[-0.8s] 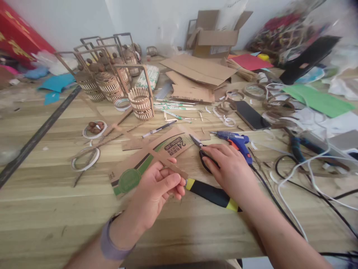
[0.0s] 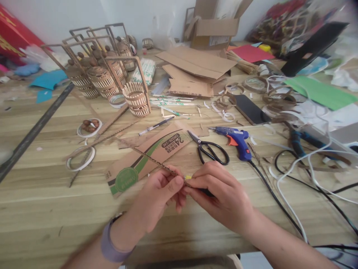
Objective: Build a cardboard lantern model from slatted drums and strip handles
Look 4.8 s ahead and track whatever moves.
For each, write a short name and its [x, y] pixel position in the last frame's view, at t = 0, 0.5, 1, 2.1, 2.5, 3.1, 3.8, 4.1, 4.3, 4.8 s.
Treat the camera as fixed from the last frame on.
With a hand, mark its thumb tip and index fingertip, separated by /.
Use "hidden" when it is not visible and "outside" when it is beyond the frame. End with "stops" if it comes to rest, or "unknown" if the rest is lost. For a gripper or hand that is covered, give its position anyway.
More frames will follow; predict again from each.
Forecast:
long narrow cardboard strip: [156, 161] [156, 156] [155, 156] [180, 147] [179, 148] [178, 146] stops
left hand: [187, 178]/[181, 181] [188, 179]/[181, 181] [189, 179]/[181, 182] [191, 194]/[195, 194] [184, 189]/[189, 196] [182, 187]/[189, 189] [181, 186]/[187, 184] stops
right hand: [187, 185]/[188, 188] [189, 185]/[187, 193] [191, 185]/[189, 195] [196, 182]/[194, 192] [193, 184]/[190, 192] [192, 182]/[190, 190] [191, 182]/[189, 191] stops

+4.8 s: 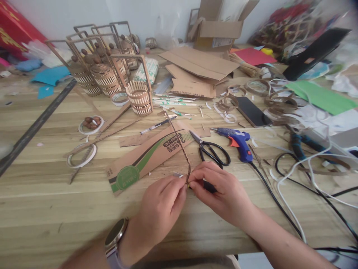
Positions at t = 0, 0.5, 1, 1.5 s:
long narrow cardboard strip: [180, 144] [181, 144] [187, 146] [189, 146]
left hand: [182, 184]/[189, 184] [183, 185]/[190, 185] [185, 183]/[189, 194] [185, 179]/[189, 196]

